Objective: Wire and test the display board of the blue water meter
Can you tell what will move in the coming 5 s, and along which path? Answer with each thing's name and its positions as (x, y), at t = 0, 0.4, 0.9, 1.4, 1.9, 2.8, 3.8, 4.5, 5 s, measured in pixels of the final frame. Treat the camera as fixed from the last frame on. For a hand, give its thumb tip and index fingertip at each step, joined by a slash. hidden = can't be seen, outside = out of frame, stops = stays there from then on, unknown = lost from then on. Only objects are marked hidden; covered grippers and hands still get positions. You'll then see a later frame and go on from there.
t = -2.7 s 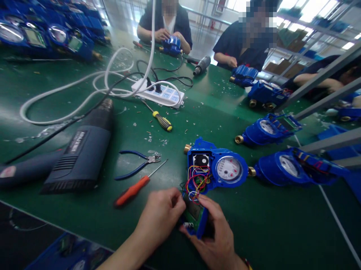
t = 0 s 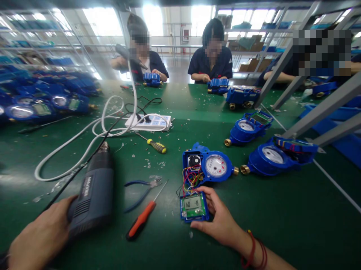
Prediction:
LCD display board in blue holder: (194, 206) (195, 208) (196, 207) (196, 208) (196, 208) (195, 208) (198, 208) (200, 208) (211, 198)
right hand: (193, 227)/(197, 192) (195, 230)/(199, 192) (198, 232)/(198, 192) (198, 232)/(198, 191) (198, 230)/(198, 191) (198, 231)/(199, 191) (194, 232)/(203, 193) (206, 217)/(202, 191) (220, 188)/(191, 200)

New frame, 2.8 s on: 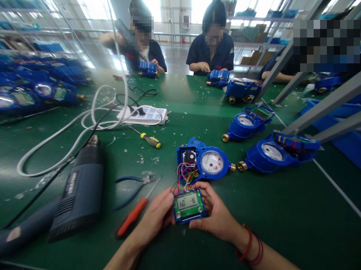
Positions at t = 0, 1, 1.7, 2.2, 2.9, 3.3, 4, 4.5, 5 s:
LCD display board in blue holder: (189, 206) (192, 207) (193, 207) (206, 196) (205, 191) stops
left hand: (172, 193)/(181, 196) (177, 197)/(176, 208) (167, 193)/(167, 210) (175, 197)/(174, 210) (186, 205)/(186, 197) (187, 198)/(185, 191) (188, 199)/(187, 194) (188, 197)/(187, 200) (188, 197)/(186, 199)
right hand: (191, 231)/(194, 188) (187, 231)/(198, 191) (200, 217)/(197, 188) (215, 185)/(185, 198) (208, 192)/(186, 203) (204, 190)/(187, 208) (214, 185)/(189, 210) (211, 187)/(186, 211) (208, 188)/(186, 208)

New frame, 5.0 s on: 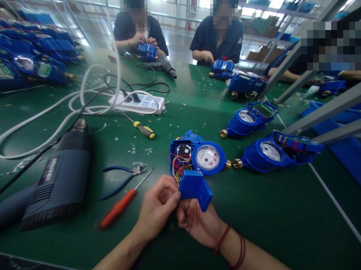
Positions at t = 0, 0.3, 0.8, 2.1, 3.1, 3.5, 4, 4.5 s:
LCD display board in blue holder: (194, 187) (194, 188) (195, 189) (195, 189) (185, 204) (178, 204) (179, 202) (184, 204)
right hand: (200, 184)/(175, 203) (199, 185)/(175, 209) (198, 185)/(176, 204) (195, 188)/(177, 203) (196, 194)/(184, 190) (176, 220)/(188, 187) stops

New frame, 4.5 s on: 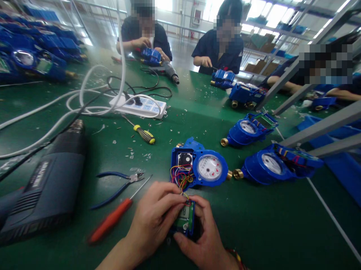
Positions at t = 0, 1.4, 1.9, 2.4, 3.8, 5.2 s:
left hand: (177, 203)/(184, 202) (183, 209)/(185, 213) unknown
right hand: (177, 238)/(188, 200) (188, 213)/(187, 215) unknown

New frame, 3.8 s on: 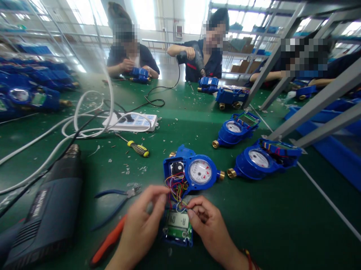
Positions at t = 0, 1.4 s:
left hand: (166, 198)/(167, 195) outside
right hand: (188, 210)/(188, 212) (179, 242)/(185, 204)

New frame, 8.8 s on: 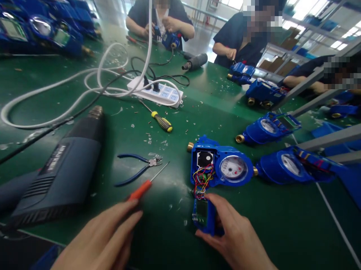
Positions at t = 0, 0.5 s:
left hand: (129, 234)/(143, 211) (141, 206)/(144, 183)

